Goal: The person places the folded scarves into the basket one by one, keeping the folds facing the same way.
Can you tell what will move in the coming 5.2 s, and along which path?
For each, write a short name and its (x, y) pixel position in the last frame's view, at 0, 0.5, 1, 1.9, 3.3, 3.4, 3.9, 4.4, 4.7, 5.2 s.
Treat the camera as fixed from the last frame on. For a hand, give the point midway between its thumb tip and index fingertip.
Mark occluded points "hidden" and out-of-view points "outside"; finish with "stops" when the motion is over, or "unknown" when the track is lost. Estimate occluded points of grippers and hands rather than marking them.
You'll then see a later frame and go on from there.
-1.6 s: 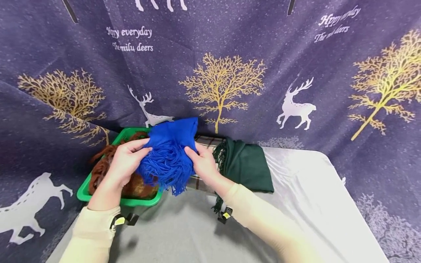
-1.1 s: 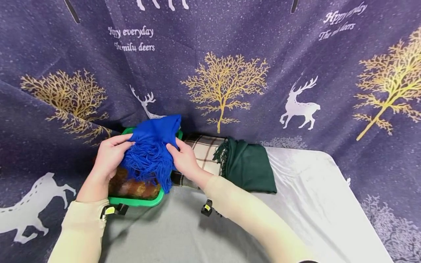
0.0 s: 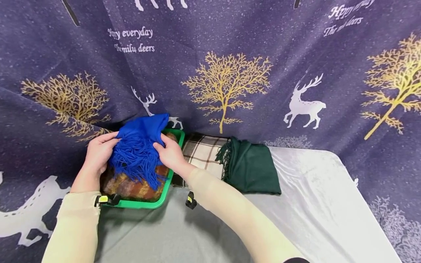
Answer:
blue fringed scarf: (138, 148) (139, 152) (139, 155) (146, 156) (140, 156) stops
left hand: (120, 135) (122, 142) (118, 141) (127, 155) (129, 154) (135, 152) (161, 153) (184, 153) (194, 156) (207, 159)
right hand: (154, 137) (156, 140) (152, 149) (155, 158) (166, 164) (169, 163) (191, 161) (216, 161) (231, 161) (251, 163)

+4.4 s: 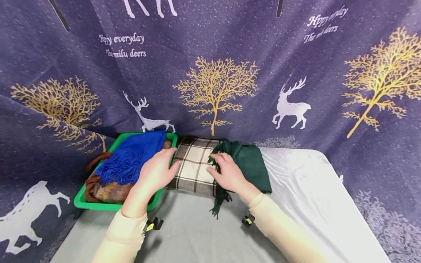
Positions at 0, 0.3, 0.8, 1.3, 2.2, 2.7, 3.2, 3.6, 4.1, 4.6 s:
left hand: (176, 155) (186, 157) (199, 160) (215, 165) (223, 170) (227, 176) (229, 174) (230, 172) (229, 169) (229, 165)
right hand: (208, 162) (222, 161) (242, 163) (257, 164) (261, 167) (262, 168) (260, 169) (258, 172) (256, 172) (255, 168)

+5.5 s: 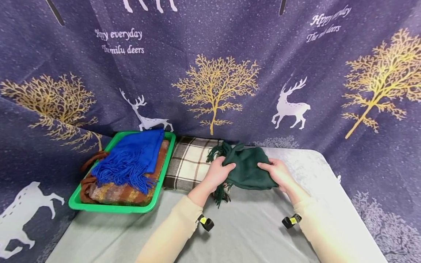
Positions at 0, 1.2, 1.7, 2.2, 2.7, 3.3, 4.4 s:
dark green scarf: (246, 167) (244, 166) (237, 163) (227, 161) (215, 159) (198, 158) (160, 162)
left hand: (233, 163) (228, 161) (220, 160) (211, 157) (197, 157) (180, 158) (139, 159)
right hand: (257, 164) (257, 162) (251, 160) (243, 158) (230, 156) (213, 154) (176, 157)

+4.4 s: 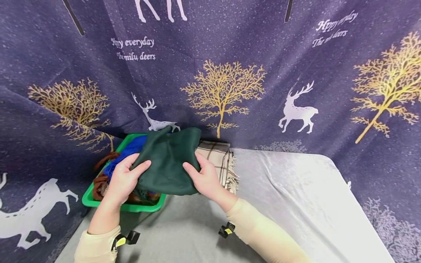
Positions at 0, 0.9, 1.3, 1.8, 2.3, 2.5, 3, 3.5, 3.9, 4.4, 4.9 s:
dark green scarf: (168, 162) (142, 164) (134, 166) (131, 166) (129, 167) (128, 168) (130, 171) stops
left hand: (149, 159) (121, 159) (113, 159) (108, 161) (105, 164) (105, 167) (101, 171) (96, 171) (96, 173) stops
right hand: (183, 158) (158, 162) (152, 163) (150, 164) (147, 167) (146, 169) (151, 177) (157, 168) stops

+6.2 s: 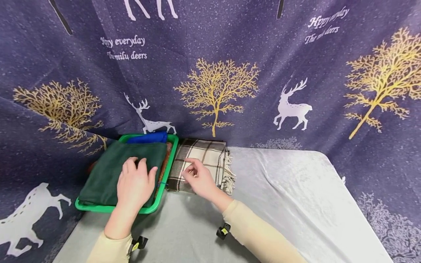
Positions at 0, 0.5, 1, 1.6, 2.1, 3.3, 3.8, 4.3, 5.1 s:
left hand: (148, 164) (169, 162) (185, 163) (197, 169) (194, 167) (185, 166) (183, 166) (186, 170) (185, 170)
right hand: (182, 166) (197, 162) (211, 161) (220, 161) (223, 162) (221, 166) (222, 167) stops

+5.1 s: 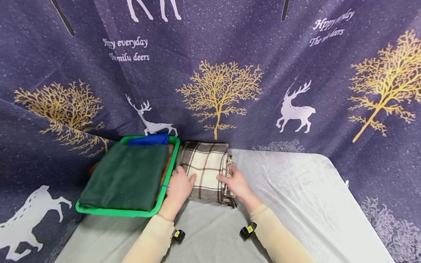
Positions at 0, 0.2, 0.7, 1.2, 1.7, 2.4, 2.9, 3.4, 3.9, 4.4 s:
brown and cream plaid scarf: (205, 172) (205, 172) (205, 172) (206, 172) (208, 170) (210, 168) (210, 164) (206, 161) (191, 157) (167, 155)
left hand: (186, 172) (187, 173) (186, 174) (187, 171) (191, 170) (193, 167) (191, 164) (184, 160) (166, 154) (140, 151)
right hand: (222, 172) (222, 172) (220, 172) (220, 172) (223, 168) (225, 164) (227, 160) (225, 158) (211, 152) (188, 151)

